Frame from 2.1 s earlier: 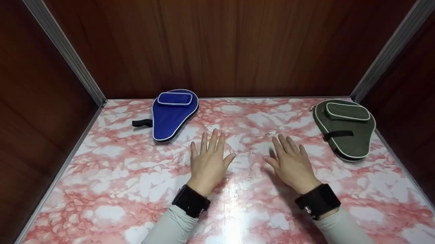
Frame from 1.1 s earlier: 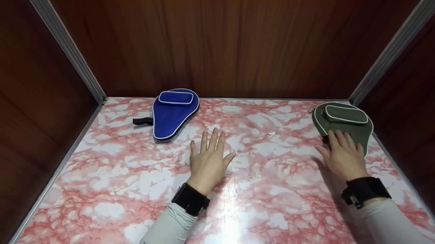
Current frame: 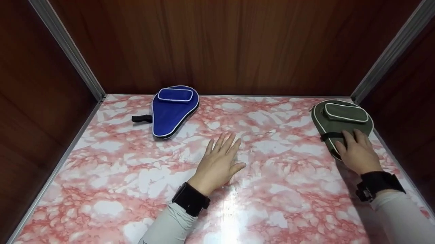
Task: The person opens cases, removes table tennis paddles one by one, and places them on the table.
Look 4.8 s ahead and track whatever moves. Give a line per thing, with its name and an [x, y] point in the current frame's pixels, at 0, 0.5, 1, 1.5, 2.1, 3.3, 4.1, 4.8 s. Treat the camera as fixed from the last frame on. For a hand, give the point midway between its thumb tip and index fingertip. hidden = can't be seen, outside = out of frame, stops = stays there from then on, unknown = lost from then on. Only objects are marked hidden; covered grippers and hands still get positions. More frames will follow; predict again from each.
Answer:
olive green paddle case: [343, 127] [316, 132] [285, 143] [277, 145] [273, 148] [269, 152] [264, 156] [256, 162]
left hand: [245, 149] [252, 155] [251, 156] [252, 151] [250, 155] [252, 163] [242, 159] [224, 146]
right hand: [344, 134] [319, 142] [283, 156] [271, 161] [264, 166] [288, 127] [290, 141] [288, 163]

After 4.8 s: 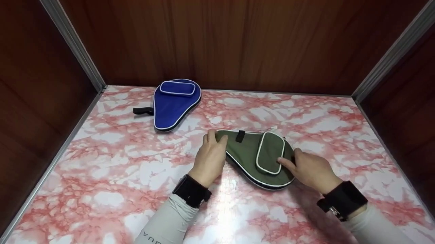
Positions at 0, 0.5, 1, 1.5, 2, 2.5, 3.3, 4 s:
olive green paddle case: [259, 157] [252, 157] [248, 157] [248, 157] [247, 157] [244, 157] [238, 151] [238, 151]
left hand: [227, 140] [236, 145] [235, 144] [233, 144] [234, 144] [254, 165] [250, 158] [249, 156]
right hand: [289, 159] [280, 171] [276, 176] [276, 164] [265, 145] [264, 151] [269, 158] [271, 160]

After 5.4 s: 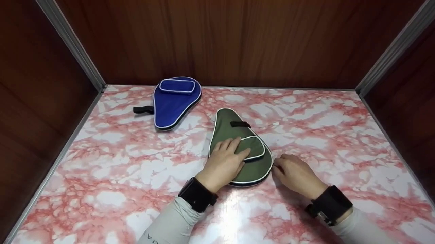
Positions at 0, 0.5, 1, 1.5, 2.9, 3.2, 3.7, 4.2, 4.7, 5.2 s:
left hand: [250, 153] [250, 153] [250, 153] [250, 154] [250, 154] [249, 155] [248, 166] [250, 164] unknown
right hand: [277, 168] [279, 171] [278, 175] [276, 179] [265, 182] [270, 178] [281, 162] [287, 156] [286, 158] [286, 162]

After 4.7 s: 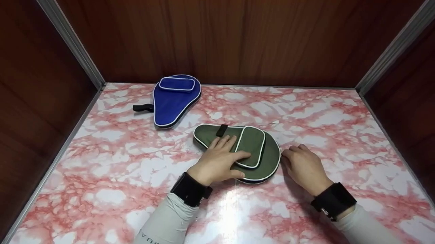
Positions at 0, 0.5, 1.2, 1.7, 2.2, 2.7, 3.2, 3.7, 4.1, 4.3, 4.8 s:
right hand: [286, 157] [286, 160] [285, 167] [283, 172] [281, 176] [276, 181] [271, 185] [268, 185] [270, 180] [276, 174] [292, 159]

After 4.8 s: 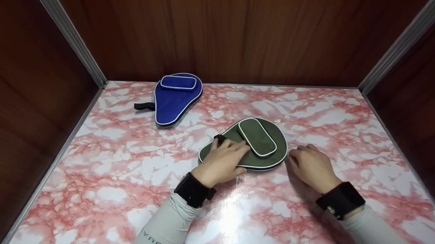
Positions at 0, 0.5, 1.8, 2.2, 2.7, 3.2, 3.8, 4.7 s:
right hand: [293, 159] [293, 154] [289, 159] [286, 161] [284, 166] [282, 168] [280, 170] [278, 170]

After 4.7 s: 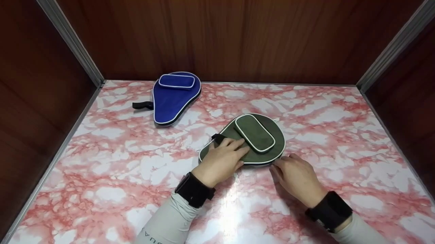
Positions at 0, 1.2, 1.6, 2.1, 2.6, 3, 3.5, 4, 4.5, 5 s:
olive green paddle case: [246, 142] [246, 142] [248, 142] [254, 140] stops
left hand: [250, 152] [250, 153] [249, 154] [256, 165] [264, 172] stops
right hand: [277, 168] [268, 169] [272, 168] [284, 157] [292, 145] [290, 144] [287, 150] [285, 154] [283, 157] [282, 158]

